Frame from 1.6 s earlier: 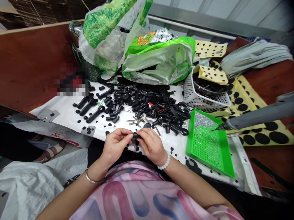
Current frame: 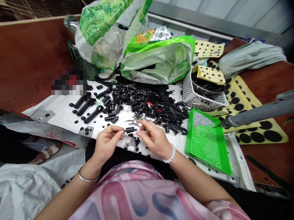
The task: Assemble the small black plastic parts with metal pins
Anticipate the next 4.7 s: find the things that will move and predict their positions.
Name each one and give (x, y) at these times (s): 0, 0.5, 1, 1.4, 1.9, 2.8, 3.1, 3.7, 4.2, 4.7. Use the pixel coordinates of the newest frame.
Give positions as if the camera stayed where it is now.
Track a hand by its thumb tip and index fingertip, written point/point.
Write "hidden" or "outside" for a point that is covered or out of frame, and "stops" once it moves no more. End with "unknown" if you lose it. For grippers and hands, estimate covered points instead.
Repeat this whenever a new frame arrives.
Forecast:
black plastic cylinder: (130, 130) (132, 137) (133, 139) (133, 136) (133, 133) (127, 128) (117, 119) stops
left hand: (123, 131)/(122, 130) (127, 135)/(125, 135) (128, 134)/(127, 136) (130, 134)/(128, 136) (128, 130)/(128, 128) (122, 129)/(121, 128) (114, 122)/(112, 120) (132, 122)/(131, 119) (159, 121)/(157, 120) (147, 104)/(144, 104)
right hand: (139, 132)/(138, 122) (137, 139)/(132, 136) (136, 142)/(134, 137) (134, 138)/(136, 135) (134, 137)/(134, 131) (140, 135)/(138, 127) (154, 131)/(152, 124) (183, 127)/(181, 124) (195, 132)/(191, 129) (192, 129)/(188, 126)

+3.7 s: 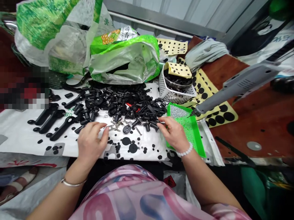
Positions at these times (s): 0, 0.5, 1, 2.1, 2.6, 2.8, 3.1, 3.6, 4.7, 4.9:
black plastic cylinder: hidden hidden hidden hidden hidden (137, 108) (129, 111) (118, 133) (122, 137) (122, 137)
small black plastic insert: hidden hidden hidden (166, 103) (115, 121) (105, 130) (105, 136) (115, 138) (118, 140) (118, 139)
left hand: (107, 129)/(106, 126) (136, 123)/(134, 121) (121, 107)/(119, 107) (166, 105)/(165, 104) (115, 118)/(117, 118) (103, 130)/(107, 128) (102, 138)/(107, 133) (114, 142)/(114, 134) (119, 142)/(120, 138) (116, 140)/(117, 138)
right hand: (159, 124)/(157, 121) (170, 127)/(166, 124) (167, 124)/(163, 121) (170, 141)/(166, 137) (141, 111)/(141, 112) (139, 112)/(139, 113) (132, 111)/(129, 108) (121, 136)/(116, 135) (123, 141)/(119, 136) (125, 140)/(120, 135)

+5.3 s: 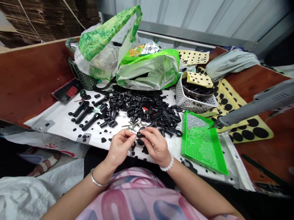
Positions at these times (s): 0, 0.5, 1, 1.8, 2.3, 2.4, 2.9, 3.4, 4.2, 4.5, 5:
black plastic cylinder: (141, 134) (141, 138) (137, 140) (129, 141) (129, 142) (129, 142) (127, 143) (113, 133) (117, 124) stops
small black plastic insert: (136, 137) (136, 138) (133, 140) (124, 141) (123, 142) (123, 141) (121, 142) (109, 133) hidden hidden hidden
left hand: (136, 135)/(134, 137) (133, 139)/(132, 139) (131, 138)/(130, 140) (122, 141)/(121, 142) (120, 143)/(121, 143) (121, 143)/(121, 143) (120, 141)/(119, 142) (108, 134)/(108, 133) (144, 120)/(144, 115) (152, 118)/(151, 116) (133, 112)/(134, 115)
right hand: (144, 138)/(139, 131) (142, 140)/(138, 135) (138, 139)/(136, 136) (128, 140)/(131, 150) (127, 145)/(123, 143) (127, 145)/(123, 140) (126, 146)/(121, 141) (123, 139)/(125, 126) (161, 116)/(161, 116) (172, 122)/(171, 121) (155, 111)/(155, 110)

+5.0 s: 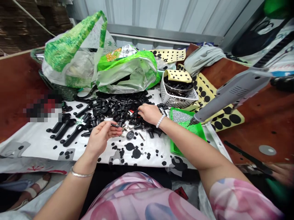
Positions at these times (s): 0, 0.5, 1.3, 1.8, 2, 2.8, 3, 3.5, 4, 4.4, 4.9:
black plastic cylinder: hidden hidden hidden (156, 107) (153, 109) (119, 146) (120, 145) (123, 146) (124, 147) (122, 152) (120, 153)
small black plastic insert: (115, 126) (100, 142) (114, 140) (112, 141) (112, 140) (109, 146) (115, 145) (118, 147) (119, 149) (117, 153) (114, 155)
left hand: (113, 119)/(116, 122) (102, 140)/(103, 137) (115, 144)/(115, 137) (113, 145)/(114, 138) (111, 144)/(114, 136) (105, 142)/(107, 140) (112, 144)/(113, 143) (116, 148)/(116, 149) (115, 151)/(118, 151) (118, 152)/(116, 156) (113, 153)/(113, 157)
right hand: (139, 113)/(139, 112) (151, 111)/(151, 111) (163, 115)/(162, 115) (158, 110)/(156, 109) (153, 111)/(151, 109) (118, 150)/(119, 142) (123, 150)/(118, 143) (125, 149)/(121, 144) (124, 150)/(123, 146) (128, 155)/(120, 152) (121, 156)/(116, 152)

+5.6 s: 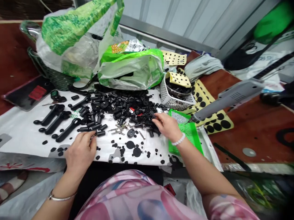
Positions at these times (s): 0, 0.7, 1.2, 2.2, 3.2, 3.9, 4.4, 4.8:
black plastic cylinder: hidden hidden hidden (142, 130) (141, 146) (134, 146) (135, 146) (134, 150)
small black plastic insert: hidden hidden (162, 114) (131, 134) (134, 144) (130, 146) (130, 146) (130, 150)
left hand: (93, 137)/(93, 132) (159, 120)/(155, 118) (164, 116)/(161, 116) (132, 142)/(132, 131) (134, 143)/(130, 142) (126, 148)/(128, 147) (127, 149)/(126, 151) (133, 150)/(126, 152)
right hand: (154, 120)/(153, 116) (172, 121)/(170, 121) (181, 131)/(177, 129) (146, 130)/(140, 126) (143, 149)/(138, 143) (137, 146)/(133, 143) (138, 150)/(135, 144) (141, 154)/(134, 150)

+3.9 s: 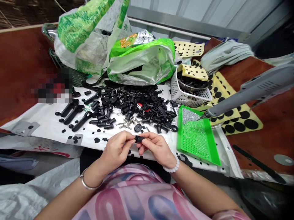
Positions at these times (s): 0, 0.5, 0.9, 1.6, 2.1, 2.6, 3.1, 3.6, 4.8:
black plastic cylinder: (140, 139) (140, 140) (138, 143) (117, 133) (106, 128) (112, 121) hidden hidden (108, 131)
small black plastic insert: (136, 139) (136, 140) (135, 143) (113, 133) (102, 129) (110, 122) hidden hidden hidden
small black plastic insert: hidden hidden hidden hidden hidden hidden hidden (158, 106) (137, 132)
black plastic cylinder: hidden hidden hidden hidden hidden hidden hidden (174, 101) (142, 132)
left hand: (132, 141)/(134, 141) (133, 142)/(132, 144) (138, 143)/(131, 145) (113, 135)/(111, 135) (102, 132)/(101, 128) (116, 123)/(114, 118) (173, 101)/(171, 101) (160, 104)/(157, 104) (135, 131)/(139, 130)
right hand: (143, 140)/(139, 138) (143, 144)/(141, 138) (146, 148)/(139, 143) (139, 143)/(137, 130) (157, 129)/(154, 122) (172, 106)/(172, 106) (184, 125)/(183, 124) (175, 105)/(173, 107) (142, 139)/(140, 127)

